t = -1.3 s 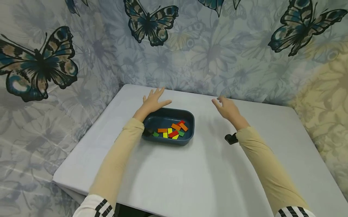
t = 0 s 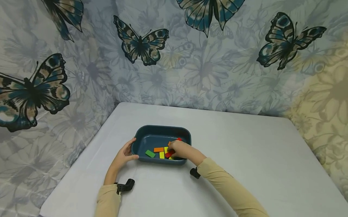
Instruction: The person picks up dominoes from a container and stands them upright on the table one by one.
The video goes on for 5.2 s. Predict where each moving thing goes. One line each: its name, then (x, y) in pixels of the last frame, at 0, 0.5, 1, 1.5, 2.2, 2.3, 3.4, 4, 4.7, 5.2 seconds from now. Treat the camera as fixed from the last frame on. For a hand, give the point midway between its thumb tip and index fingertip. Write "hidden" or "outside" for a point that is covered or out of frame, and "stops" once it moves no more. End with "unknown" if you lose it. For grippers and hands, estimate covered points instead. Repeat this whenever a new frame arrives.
red domino: (170, 154) (182, 134) (203, 140) stops
orange domino: (170, 143) (170, 143) (170, 143) (170, 143) (170, 143) (170, 143) hidden (170, 139) (193, 131) (209, 132)
right hand: (174, 156) (186, 137) (207, 140) (208, 141) (208, 141) (207, 137) unknown

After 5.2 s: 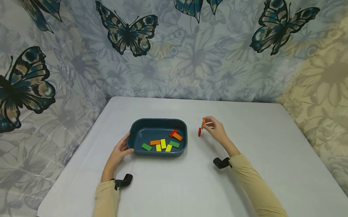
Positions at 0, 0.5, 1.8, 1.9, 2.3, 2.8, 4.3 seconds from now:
orange domino: (203, 123) (206, 131) stops
orange domino: (178, 137) (178, 137) (178, 137) (178, 137) hidden hidden (206, 121)
right hand: (207, 123) (211, 130) (191, 124) (186, 125) (178, 132) (179, 137) (210, 120)

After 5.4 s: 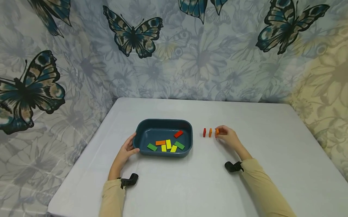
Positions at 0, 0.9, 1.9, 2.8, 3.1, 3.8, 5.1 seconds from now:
red domino: (178, 134) (178, 134) (178, 134) (174, 132) (185, 120) (217, 124) (223, 133)
right hand: (221, 133) (221, 132) (186, 126) (179, 133) (188, 122) (221, 123) (229, 132)

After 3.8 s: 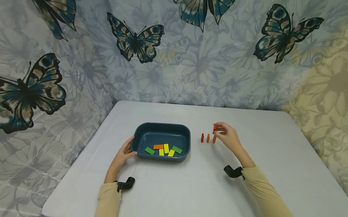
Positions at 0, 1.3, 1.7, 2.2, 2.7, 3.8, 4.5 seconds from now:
red domino: (215, 128) (221, 138) stops
right hand: (219, 129) (227, 138) (227, 138) (227, 138) (220, 126) (159, 146) (167, 147)

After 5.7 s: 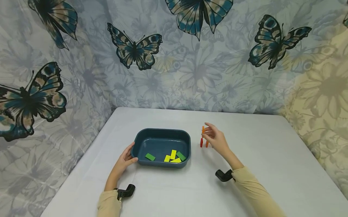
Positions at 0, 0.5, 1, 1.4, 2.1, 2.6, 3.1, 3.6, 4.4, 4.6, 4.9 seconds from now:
orange domino: (203, 131) (227, 136) (227, 143) stops
green domino: (181, 156) (181, 156) (181, 156) (181, 156) (181, 156) (181, 156) (181, 148) (181, 141) (201, 154) stops
right hand: (208, 131) (232, 137) (232, 143) (232, 144) (221, 121) (181, 146) (182, 152) (185, 143) (206, 156) stops

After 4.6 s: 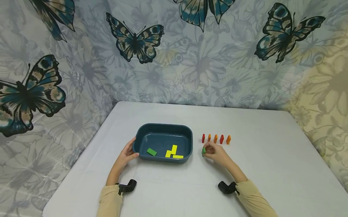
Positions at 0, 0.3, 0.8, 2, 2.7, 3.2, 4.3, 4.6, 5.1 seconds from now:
yellow domino: (178, 157) (178, 157) (178, 157) (172, 150) (209, 141) (211, 151) stops
right hand: (209, 153) (208, 153) (204, 146) (176, 152) (213, 141) (216, 151) (216, 151) (209, 140) (176, 145)

